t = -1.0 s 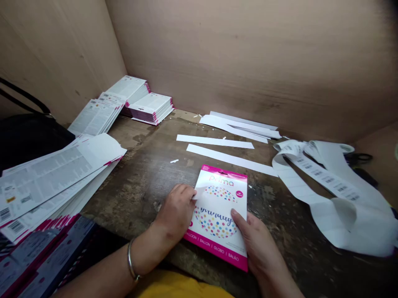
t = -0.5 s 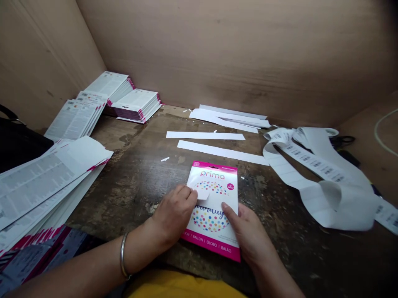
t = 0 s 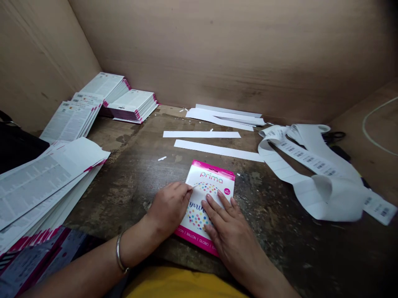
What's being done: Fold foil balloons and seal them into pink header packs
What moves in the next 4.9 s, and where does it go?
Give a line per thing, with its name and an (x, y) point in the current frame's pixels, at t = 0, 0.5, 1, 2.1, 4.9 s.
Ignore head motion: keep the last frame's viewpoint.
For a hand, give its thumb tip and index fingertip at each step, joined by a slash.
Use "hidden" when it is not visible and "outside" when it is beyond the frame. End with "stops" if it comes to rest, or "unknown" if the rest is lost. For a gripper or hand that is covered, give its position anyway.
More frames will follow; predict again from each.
white barcode sticker: (194, 189) (193, 185) (186, 181) (193, 190) (241, 198)
left hand: (190, 192)/(193, 192) (189, 192)/(193, 191) (184, 185)/(183, 191) (191, 194)/(192, 192) (194, 213)/(198, 199)
right hand: (209, 224)/(201, 202) (180, 229)/(185, 195) (180, 239)/(182, 198) (183, 246)/(185, 202) (256, 199)/(255, 197)

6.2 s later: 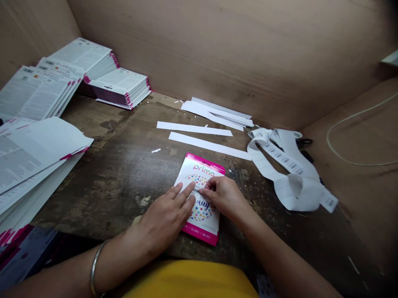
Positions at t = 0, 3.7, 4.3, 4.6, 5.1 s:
long barcode label backing strip: (287, 176) (287, 176) (292, 185) (359, 209) (306, 217)
left hand: (189, 208)/(197, 197) (237, 235)/(240, 237) (307, 228)/(305, 194) outside (397, 239)/(360, 232)
right hand: (202, 189)/(206, 194) (248, 236)/(242, 233) (347, 213)/(341, 212) outside (391, 234)/(375, 224)

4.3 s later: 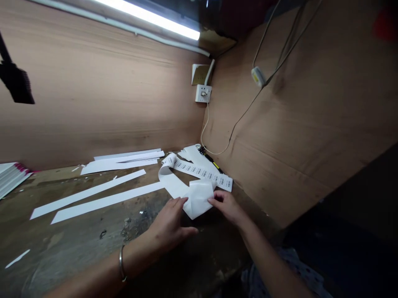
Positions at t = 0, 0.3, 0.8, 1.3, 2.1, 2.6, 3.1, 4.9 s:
long barcode label backing strip: (194, 192) (216, 189) (204, 212) (198, 216) hidden hidden hidden hidden
white barcode sticker: hidden hidden hidden hidden (285, 177) outside outside outside
left hand: (195, 229)/(190, 199) (219, 202)/(221, 199) (209, 208)/(208, 212) (211, 224)/(213, 227) unknown
right hand: (207, 199)/(209, 199) (247, 174)/(237, 175) (221, 201)/(222, 196) (209, 217)/(204, 211) (293, 179)/(285, 176) outside (282, 205)/(280, 184) (316, 172)/(311, 164)

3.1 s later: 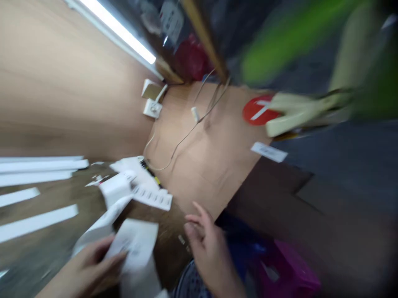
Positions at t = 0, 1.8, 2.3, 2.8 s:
white barcode sticker: hidden (217, 182) (249, 158) (255, 163)
right hand: (199, 220)/(200, 201) (220, 190)/(218, 184) (252, 163)/(248, 158) (156, 238)/(169, 212)

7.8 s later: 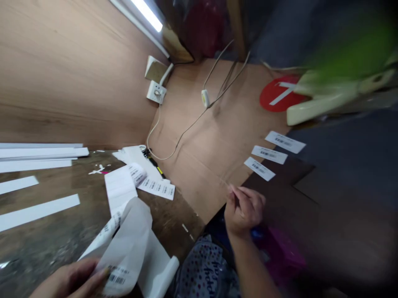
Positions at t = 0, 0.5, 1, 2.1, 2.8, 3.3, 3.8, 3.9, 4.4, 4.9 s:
long barcode label backing strip: hidden hidden (135, 234) (114, 239) (122, 243) (125, 236) (128, 230) (129, 228) (108, 239) (108, 239)
white barcode sticker: (228, 185) (246, 173) (253, 180) stops
white barcode sticker: hidden hidden hidden hidden (189, 205) (238, 183) (234, 193) stops
right hand: (228, 189)/(227, 186) (243, 182)/(240, 177) (154, 241)/(167, 219) (114, 261)/(106, 257) (196, 205)/(192, 202) (239, 191)/(234, 186) (170, 243)/(178, 219) (143, 251)/(159, 226) (109, 273)/(108, 253) (98, 273)/(92, 270)

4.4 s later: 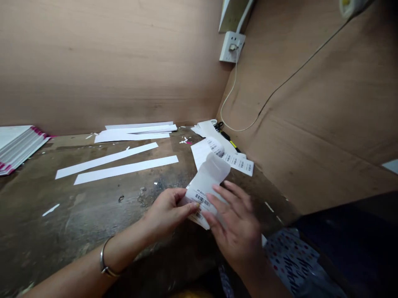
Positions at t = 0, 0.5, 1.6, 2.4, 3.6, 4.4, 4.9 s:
long barcode label backing strip: (206, 186) (206, 187) (211, 190) (200, 179) (203, 184) (208, 185) (208, 189)
white barcode sticker: hidden hidden hidden hidden hidden (204, 202) (287, 219)
left hand: (204, 206)/(203, 207) (200, 208)/(204, 215) (199, 210)/(197, 204) (194, 197)/(197, 195) (194, 205)/(191, 213) (191, 205)/(189, 212) (190, 210)/(197, 204)
right hand: (211, 209)/(209, 195) (204, 206)/(200, 202) (296, 217)/(290, 210) (212, 190)/(217, 180) (196, 208)/(190, 199) (221, 192)/(217, 195) (291, 221)/(286, 218)

